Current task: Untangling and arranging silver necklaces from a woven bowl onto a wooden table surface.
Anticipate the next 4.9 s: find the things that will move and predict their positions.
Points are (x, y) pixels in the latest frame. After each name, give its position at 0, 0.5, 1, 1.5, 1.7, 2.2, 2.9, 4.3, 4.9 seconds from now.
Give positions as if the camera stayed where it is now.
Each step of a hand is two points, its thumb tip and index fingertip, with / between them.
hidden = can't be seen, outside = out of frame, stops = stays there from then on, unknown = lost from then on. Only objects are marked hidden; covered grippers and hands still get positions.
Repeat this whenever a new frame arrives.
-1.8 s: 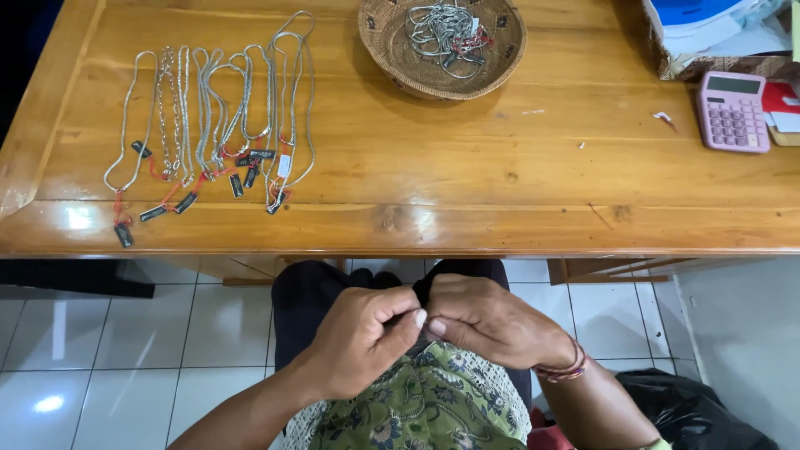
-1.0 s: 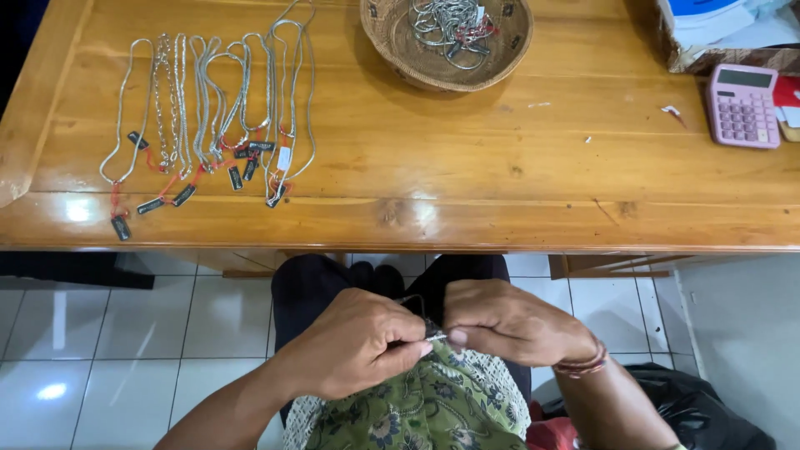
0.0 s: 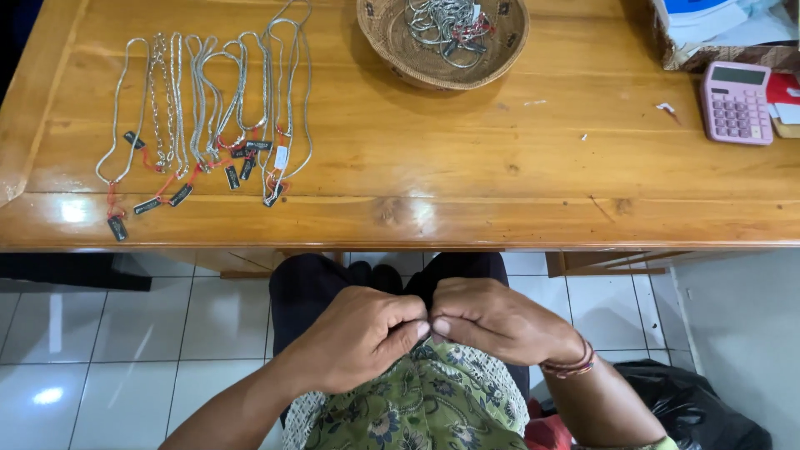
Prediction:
silver chain necklace with tags: (430, 330) (428, 310) (434, 327) (439, 345) (444, 347) (442, 347) (437, 319) (433, 330) (430, 308)
small purple polishing cloth: hidden (444, 328) (459, 336) (455, 357) (474, 353) (468, 354) (467, 330) (452, 336) (451, 310)
left hand: (428, 326)/(395, 338) (423, 309)/(394, 333) (418, 323)/(378, 346) (437, 349)/(395, 358) (426, 348)/(381, 358) (434, 353)/(392, 364) (419, 328)/(380, 346) (424, 332)/(382, 351) (415, 310)/(399, 332)
right hand: (436, 325)/(453, 337) (444, 321)/(433, 327) (459, 325)/(462, 342) (445, 343)/(455, 358) (468, 342)/(485, 352) (458, 344)/(476, 358) (467, 319)/(482, 333) (451, 333)/(472, 340) (464, 309)/(448, 321)

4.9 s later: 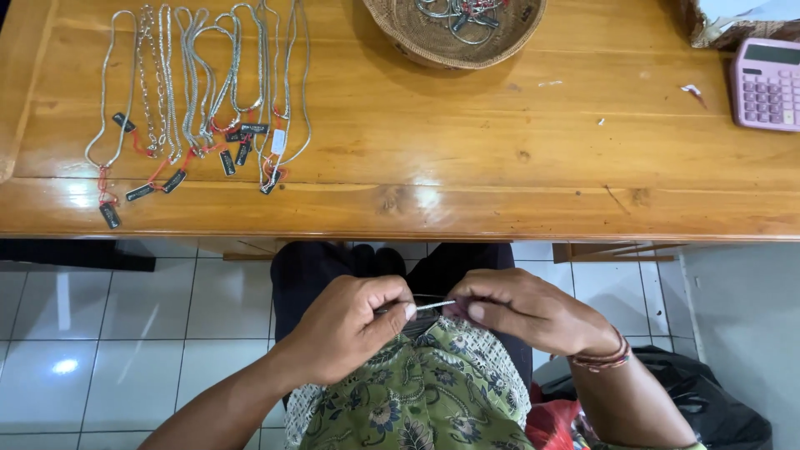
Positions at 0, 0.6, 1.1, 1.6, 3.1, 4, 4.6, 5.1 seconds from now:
silver chain necklace with tags: (434, 305) (432, 301) (419, 301) (437, 327) (444, 336) (437, 339) (446, 350) (446, 341)
small purple polishing cloth: (456, 309) (451, 302) (438, 314) (447, 346) (472, 348) (454, 356) (482, 362) (485, 352)
left hand: (418, 307)/(401, 328) (413, 303)/(402, 323) (421, 305)/(412, 318) (428, 325)/(418, 334) (435, 338)/(404, 351) (434, 344)/(407, 354) (435, 354)/(424, 363) (430, 346)/(400, 362)
right hand: (470, 309)/(453, 319) (459, 304)/(435, 283) (442, 324)/(428, 306) (448, 335)/(453, 349) (458, 339)/(475, 352) (444, 346)/(454, 356) (463, 352)/(485, 364) (475, 340)/(485, 351)

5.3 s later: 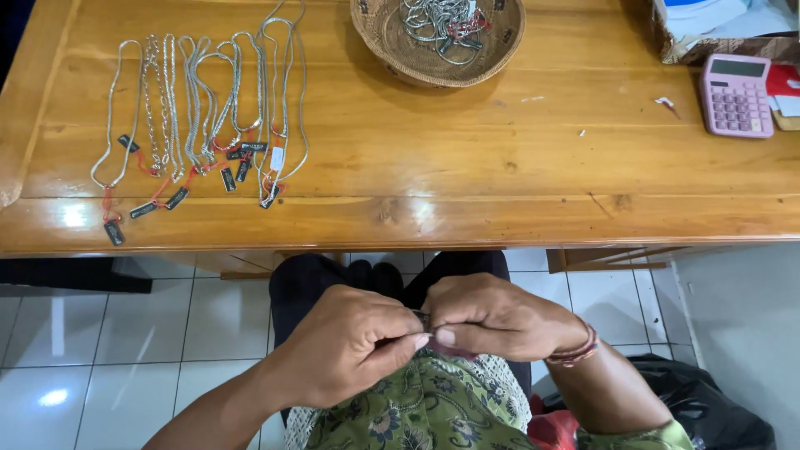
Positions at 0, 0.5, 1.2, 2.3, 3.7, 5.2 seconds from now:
silver chain necklace with tags: (430, 331) (433, 313) (472, 66) (415, 105) (409, 131) (416, 148)
small purple polishing cloth: (451, 349) (460, 324) (526, 129) (438, 113) (449, 135) (445, 152)
left hand: (427, 338)/(393, 353) (420, 323)/(412, 340) (452, 76)/(464, 117) (410, 89)/(391, 117) (394, 131)/(392, 143) (401, 145)/(397, 157)
right hand: (439, 337)/(453, 351) (455, 314)/(467, 328) (524, 93)/(513, 140) (421, 101)/(442, 128) (432, 120)/(456, 149) (441, 145)/(429, 159)

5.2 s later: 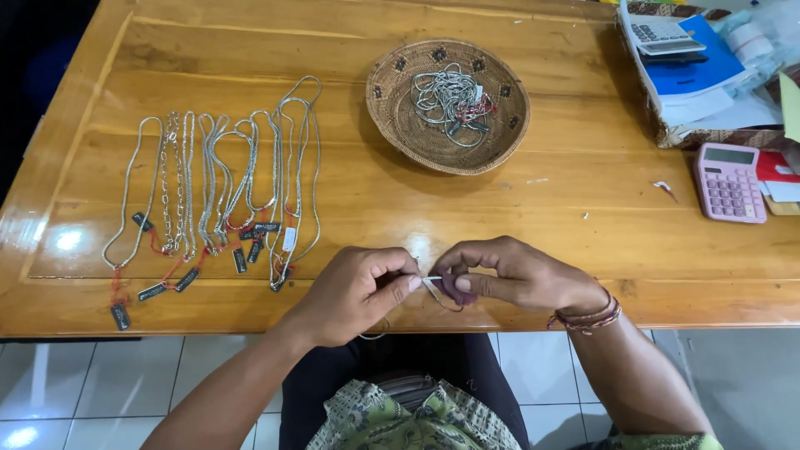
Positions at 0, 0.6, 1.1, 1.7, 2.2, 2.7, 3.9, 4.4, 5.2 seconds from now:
silver chain necklace with tags: (429, 283) (433, 295) (430, 289) (427, 284) (436, 299) (434, 289) (434, 285) (427, 285) (437, 292)
small purple polishing cloth: (458, 290) (466, 311) (450, 301) (455, 322) (467, 310) (476, 296) (475, 298) (464, 294) (457, 309)
left hand: (414, 278)/(410, 289) (418, 297)/(409, 311) (417, 296)/(410, 309) (434, 310)/(405, 323) (428, 312)/(432, 298) (416, 295)/(422, 295) (415, 289)/(392, 311) (407, 283)/(394, 310) (431, 298)/(413, 320)
right hand: (454, 284)/(441, 295) (452, 298)/(469, 323) (455, 290)/(448, 312) (444, 305)/(464, 326) (455, 301)/(476, 319) (467, 283)/(475, 305) (462, 285)/(484, 310) (456, 284)/(467, 308) (444, 297)/(470, 320)

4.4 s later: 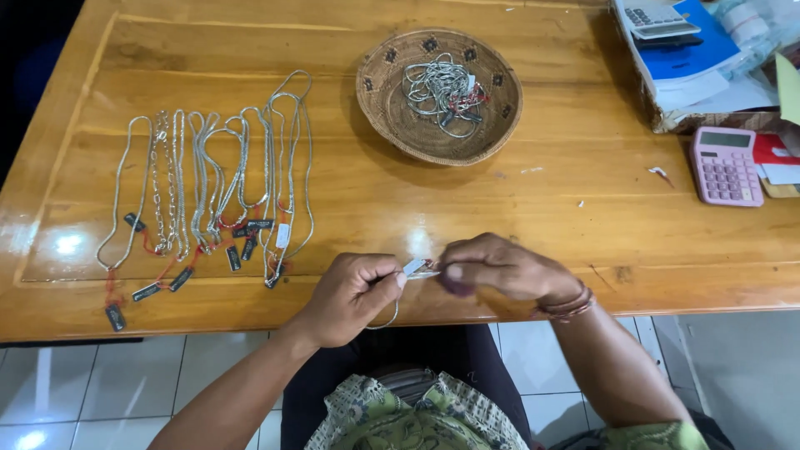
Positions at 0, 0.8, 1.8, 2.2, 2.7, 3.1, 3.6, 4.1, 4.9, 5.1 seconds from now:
silver chain necklace with tags: (419, 276) (429, 283) (417, 285) (425, 284) (418, 289) (420, 282) (424, 294) (414, 289) (423, 301) (424, 296)
small purple polishing cloth: (456, 284) (449, 299) (465, 286) (444, 306) (442, 308) (450, 294) (446, 311) (462, 291) (449, 315) (447, 311)
left hand: (399, 275)/(387, 302) (423, 289)/(406, 312) (391, 283)/(385, 307) (421, 294)/(413, 303) (405, 286)/(398, 307) (416, 293)/(414, 305) (416, 294)/(410, 311) (390, 285)/(380, 306) (420, 291)/(405, 314) (412, 289)/(398, 310)
right hand: (448, 274)/(460, 298) (436, 287)/(463, 310) (453, 271)/(474, 296) (428, 291)/(453, 313) (426, 296)/(450, 317) (432, 277)/(457, 304) (431, 290)/(461, 317) (451, 280)/(477, 302) (435, 304)/(452, 324) (438, 300)/(449, 322)

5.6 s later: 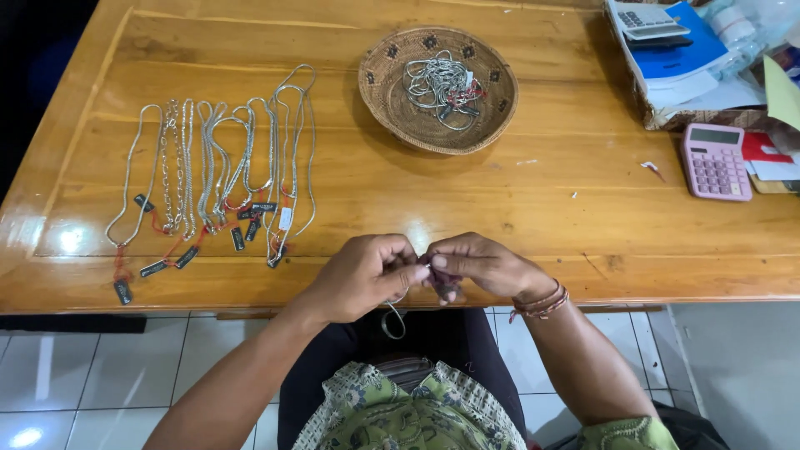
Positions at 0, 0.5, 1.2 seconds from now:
silver chain necklace with tags: (406, 285) (403, 271) (441, 280)
small purple polishing cloth: (442, 281) (429, 299) (474, 253)
left hand: (425, 272)/(414, 279) (389, 230)/(388, 244) (430, 277)/(434, 269)
right hand: (435, 260)/(434, 285) (428, 298)/(411, 298) (477, 291)/(456, 295)

